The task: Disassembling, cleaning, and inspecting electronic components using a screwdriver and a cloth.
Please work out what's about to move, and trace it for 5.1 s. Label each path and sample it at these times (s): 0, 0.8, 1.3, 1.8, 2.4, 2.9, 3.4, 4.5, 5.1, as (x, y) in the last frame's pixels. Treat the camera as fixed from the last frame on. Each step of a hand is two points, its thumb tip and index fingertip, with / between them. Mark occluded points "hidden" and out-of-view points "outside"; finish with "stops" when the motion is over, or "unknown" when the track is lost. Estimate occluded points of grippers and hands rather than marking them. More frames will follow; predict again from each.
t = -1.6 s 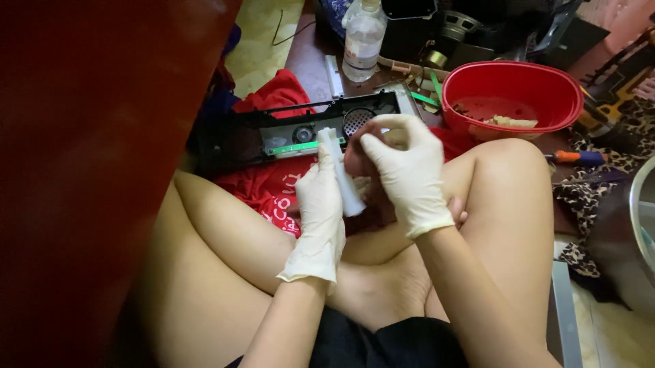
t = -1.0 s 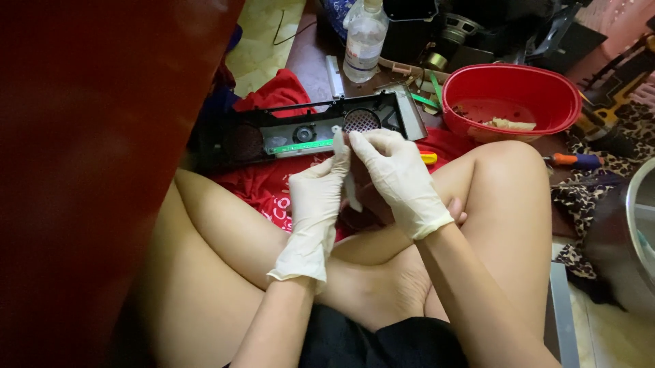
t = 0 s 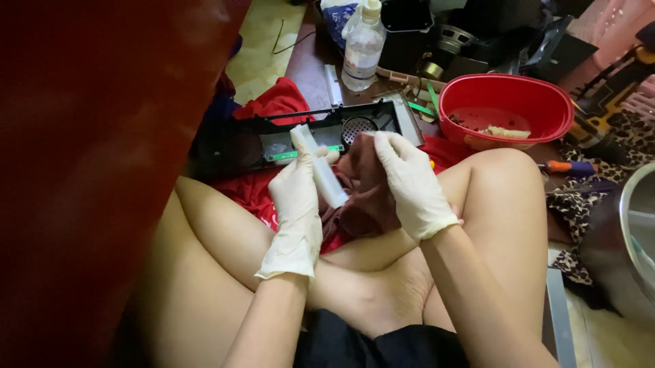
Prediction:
translucent white plastic strip: (319, 167) (354, 176) (318, 168) (320, 174) (295, 172) (267, 116) (266, 119) (270, 121) (277, 122)
brown cloth: (366, 192) (376, 213) (383, 209) (366, 221) stops
left hand: (307, 148)/(322, 151) (330, 142)/(333, 147) (288, 143)/(301, 143) (295, 142)/(312, 138) (289, 136)/(316, 148) (295, 156)/(221, 112) (291, 165)/(228, 125) (294, 166)/(231, 125) (296, 168)/(232, 126)
right hand: (363, 141)/(358, 141) (383, 159)/(385, 174) (447, 130)/(439, 146) (366, 152)/(362, 170) (302, 161)/(301, 159) (274, 120)/(281, 116) (272, 120)/(280, 118) (277, 128)/(272, 114) (275, 139)/(281, 124)

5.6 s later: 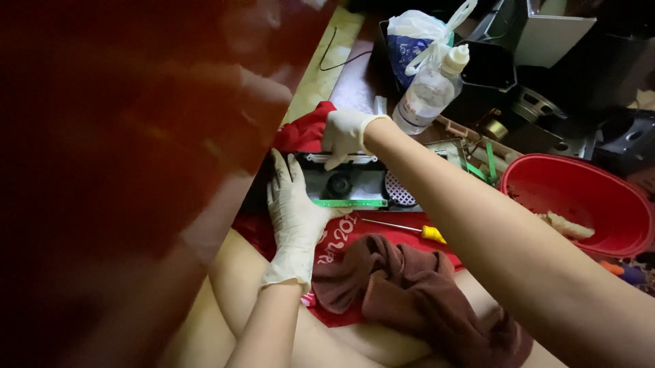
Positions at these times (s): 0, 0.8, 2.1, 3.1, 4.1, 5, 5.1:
translucent white plastic strip: (340, 158) (345, 158) (355, 164) (344, 163) (338, 162) (387, 139) (388, 141)
translucent white plastic strip: (380, 106) (380, 106) (445, 131) hidden hidden hidden hidden
long black speaker panel: (340, 183) (340, 183) (340, 183) (343, 188) (343, 188) (385, 166) (385, 167)
gray rectangular plate: (447, 153) (447, 153) (447, 153) (447, 153) (453, 163) (632, 167) (650, 155)
left hand: (350, 216)/(292, 153) (357, 214)/(295, 153) (358, 228)/(296, 156) (399, 227)/(419, 144) (390, 203)/(425, 154) (443, 181)/(472, 139) (443, 185)/(472, 143)
right hand: (343, 172)/(341, 157) (327, 169)/(331, 154) (493, 147)/(495, 143) (531, 143)/(529, 139) (469, 166)/(464, 171) (644, 172)/(641, 163) (650, 161)/(651, 153)

